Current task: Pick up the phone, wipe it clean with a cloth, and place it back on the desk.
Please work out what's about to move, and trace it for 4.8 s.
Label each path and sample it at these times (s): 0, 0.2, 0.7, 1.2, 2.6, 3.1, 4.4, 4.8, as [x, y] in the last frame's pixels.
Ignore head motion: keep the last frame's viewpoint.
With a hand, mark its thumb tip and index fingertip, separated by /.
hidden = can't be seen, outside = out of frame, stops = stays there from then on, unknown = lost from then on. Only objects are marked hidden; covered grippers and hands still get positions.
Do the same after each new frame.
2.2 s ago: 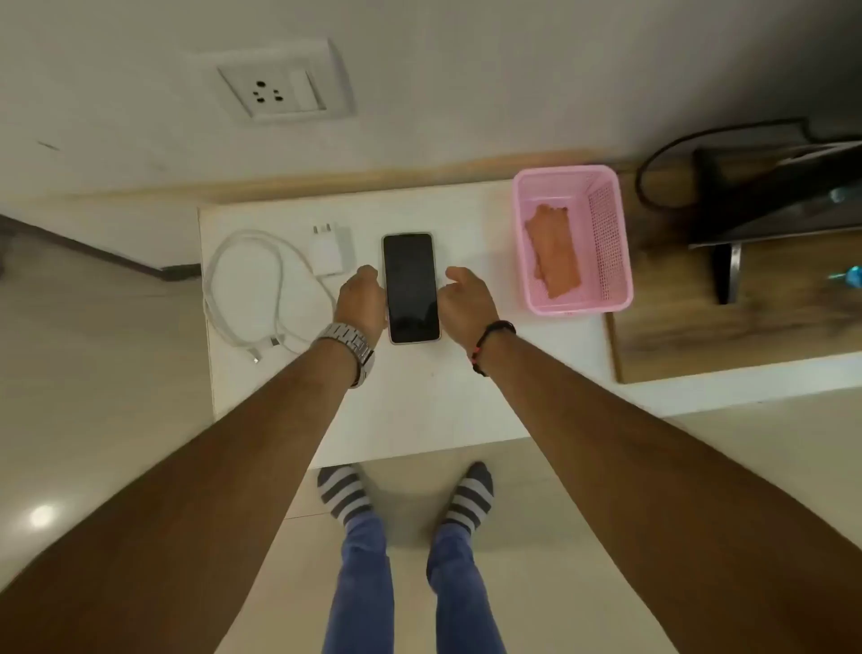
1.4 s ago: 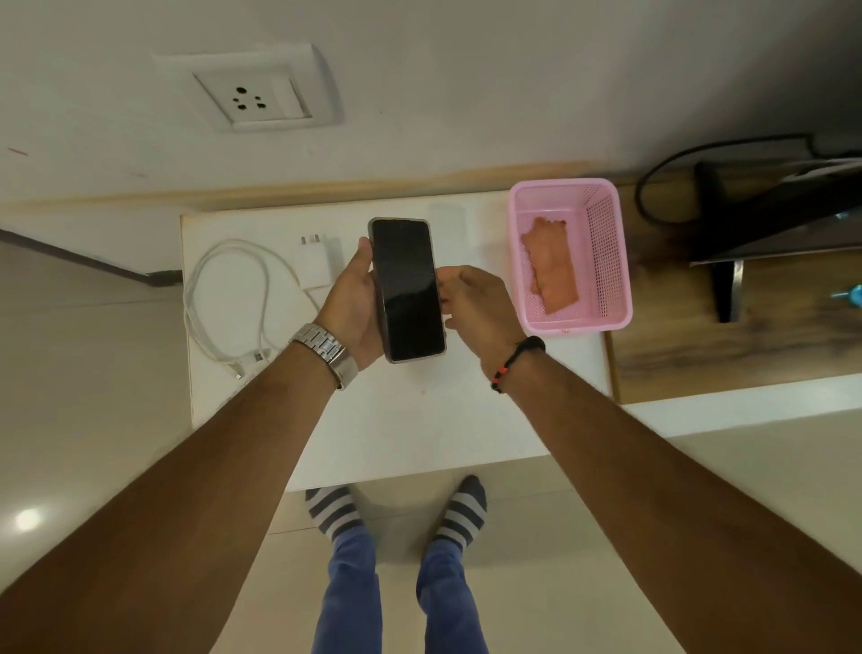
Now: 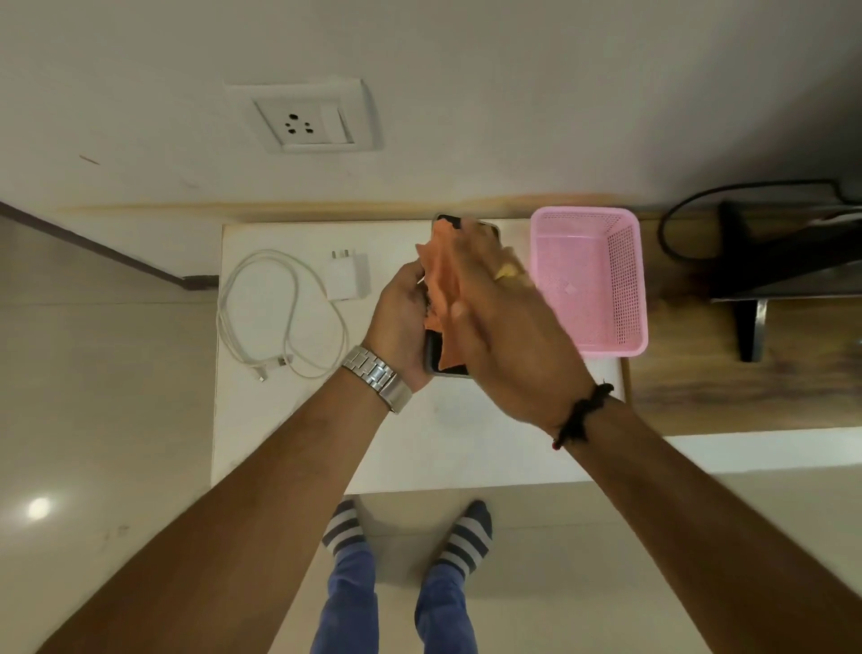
black smartphone: [462, 295] [460, 287] [449, 277] [422, 277] [431, 264] [426, 256] [420, 274] [418, 268]
orange cloth: [447, 287] [446, 262] [437, 239] [423, 238] [427, 191] [402, 233] [430, 204] [441, 216]
left hand: [435, 262]/[478, 265] [424, 262]/[482, 261] [415, 248]/[464, 248] [385, 241]/[424, 252] [395, 230]/[432, 240] [390, 225]/[436, 227] [380, 236]/[427, 243] [368, 218]/[434, 226]
right hand: [453, 297]/[450, 233] [413, 352]/[427, 271] [424, 331]/[423, 246] [451, 279]/[428, 240] [448, 214]/[430, 193] [402, 277]/[396, 266] [444, 221]/[432, 213] [448, 225]/[434, 229]

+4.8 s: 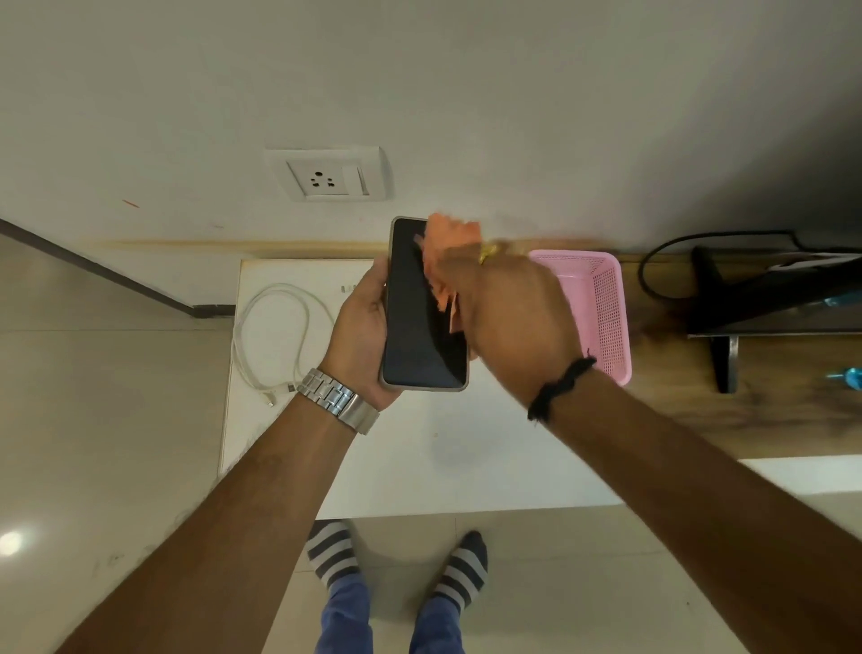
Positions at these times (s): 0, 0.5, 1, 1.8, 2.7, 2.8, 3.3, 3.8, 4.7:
black smartphone: [426, 305] [421, 302] [423, 292] [407, 285] [426, 296] [417, 294] [453, 315] [436, 311] [440, 322]
orange cloth: [448, 263] [442, 300] [452, 295] [440, 349] [421, 370] [449, 374] [424, 303] [410, 331] [412, 355]
left hand: [383, 262]/[441, 269] [390, 259]/[442, 266] [383, 249]/[436, 258] [370, 247]/[434, 251] [388, 261]/[450, 268] [376, 260]/[441, 263] [418, 277]/[473, 286] [409, 281]/[460, 295] [416, 285]/[475, 299]
right hand: [455, 270]/[441, 272] [441, 322]/[427, 306] [459, 303]/[452, 301] [482, 427]/[469, 384] [442, 419]/[431, 376] [462, 411]/[454, 369] [429, 286]/[416, 285] [416, 319]/[404, 329] [417, 354]/[404, 354]

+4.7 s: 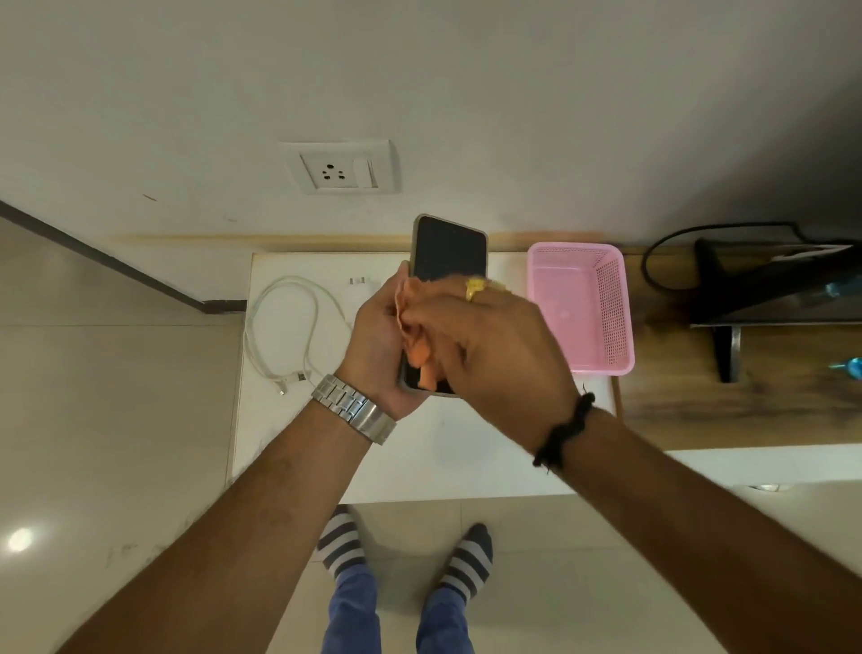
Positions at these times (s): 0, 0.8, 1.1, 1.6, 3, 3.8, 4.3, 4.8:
black smartphone: [444, 305] [461, 339] [447, 316] [448, 319] [452, 327] [451, 332] [467, 344] [460, 322]
orange cloth: [418, 332] [450, 282] [430, 351] [471, 281] [492, 296] [483, 278] [452, 266] [426, 305]
left hand: [421, 269]/[479, 282] [430, 284]/[485, 306] [410, 270]/[476, 289] [414, 269]/[479, 283] [424, 276]/[483, 293] [416, 284]/[482, 305] [434, 297]/[487, 313] [354, 259]/[466, 281]
right hand: [423, 330]/[410, 332] [456, 270]/[442, 275] [438, 371]/[418, 359] [493, 279]/[470, 269] [510, 292]/[486, 289] [498, 273]/[478, 269] [455, 245]/[446, 263] [432, 302]/[425, 314]

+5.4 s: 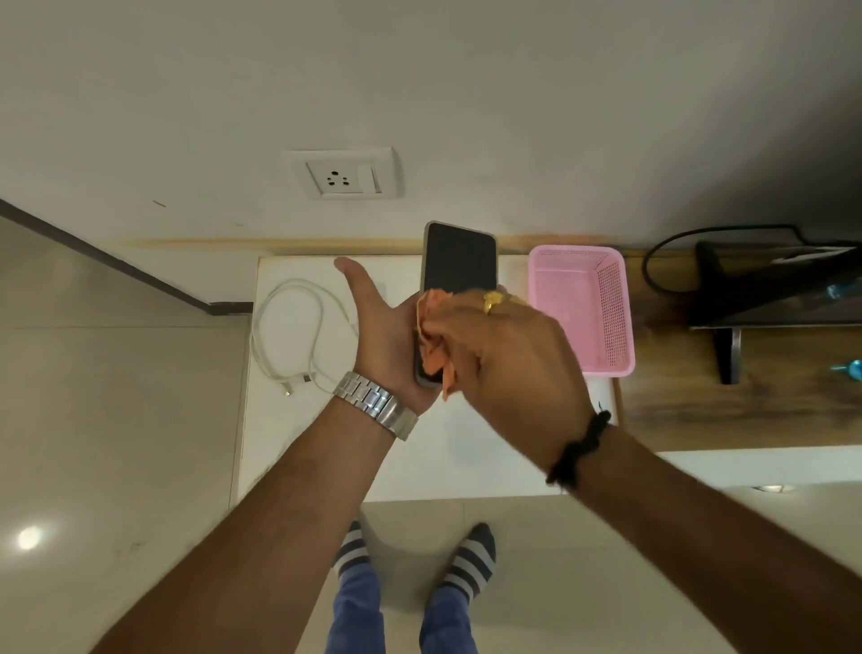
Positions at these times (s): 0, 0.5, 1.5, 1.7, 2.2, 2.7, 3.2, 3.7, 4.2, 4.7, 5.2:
black smartphone: [457, 306] [457, 299] [475, 341] [465, 330] [464, 326] [461, 313] [461, 298] [485, 336] [469, 349] [452, 326] [480, 345]
orange cloth: [434, 338] [430, 376] [467, 274] [437, 341] [499, 284] [494, 308] [467, 386] [450, 311] [467, 267] [458, 398] [463, 321]
left hand: [347, 253]/[469, 277] [358, 239]/[501, 267] [378, 263]/[500, 288] [362, 262]/[485, 292] [391, 257]/[498, 286] [411, 261]/[492, 281] [426, 259]/[490, 272] [451, 298]/[494, 307] [435, 308]/[492, 315] [412, 285]/[480, 297] [447, 299]/[494, 314]
right hand: [438, 337]/[430, 333] [449, 420]/[435, 375] [479, 259]/[466, 268] [445, 349]/[428, 327] [518, 277]/[499, 273] [512, 299]/[499, 315] [486, 428]/[468, 392] [450, 294]/[441, 303] [470, 240]/[467, 268] [467, 419]/[456, 419] [469, 322]/[458, 314]

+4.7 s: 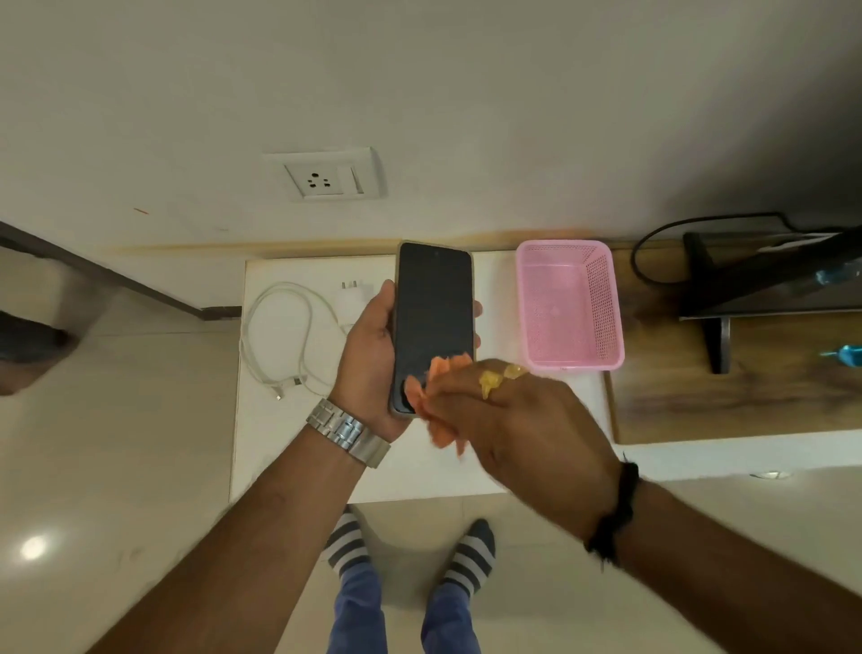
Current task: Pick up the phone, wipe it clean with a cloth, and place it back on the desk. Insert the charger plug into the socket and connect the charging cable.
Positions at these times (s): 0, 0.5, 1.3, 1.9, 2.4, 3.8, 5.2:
black smartphone: [434, 328] [461, 346] [440, 330] [449, 325] [439, 333] [410, 330] [410, 330]
orange cloth: [439, 401] [443, 322] [427, 390] [461, 282] [429, 425] [472, 372] [479, 341]
left hand: [393, 287]/[462, 297] [428, 300]/[476, 314] [401, 287]/[462, 300] [401, 277]/[467, 290] [410, 294]/[443, 314] [451, 352]/[446, 349] [478, 318]/[474, 326]
right hand: [448, 421]/[438, 421] [447, 323]/[438, 315] [431, 402]/[421, 392] [472, 263]/[463, 285] [424, 425]/[416, 413] [497, 358]/[473, 363] [478, 347]/[467, 345]

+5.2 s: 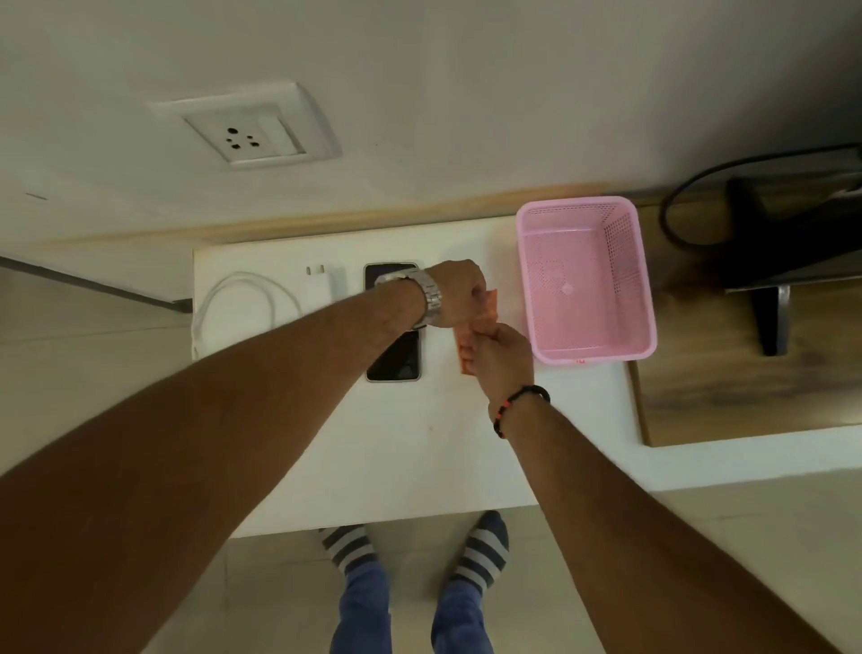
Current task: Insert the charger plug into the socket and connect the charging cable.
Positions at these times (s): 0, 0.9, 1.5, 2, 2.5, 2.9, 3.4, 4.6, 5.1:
white charger plug: [315, 290] [315, 290] [310, 296] [156, 298] [94, 288] [123, 233] [163, 225] [262, 193] [254, 179]
white charging cable: [246, 313] [246, 313] [246, 313] [246, 313] [247, 335] [197, 335] [209, 362] [271, 344] [273, 342]
left hand: [474, 304]/[470, 313] [279, 284]/[291, 285] [290, 293]/[300, 296] [127, 294]/[148, 295] [57, 281]/[88, 282] [86, 214]/[110, 227] [132, 207]/[148, 214] [241, 205]/[256, 203] [234, 183]/[250, 194]
right hand: [474, 340]/[462, 338] [381, 336]/[375, 322] [317, 283]/[304, 289] [217, 352]/[218, 342] [195, 399]/[195, 393] [163, 286]/[153, 276] [153, 279]/[170, 278] [263, 208]/[268, 212] [256, 195]/[259, 204]

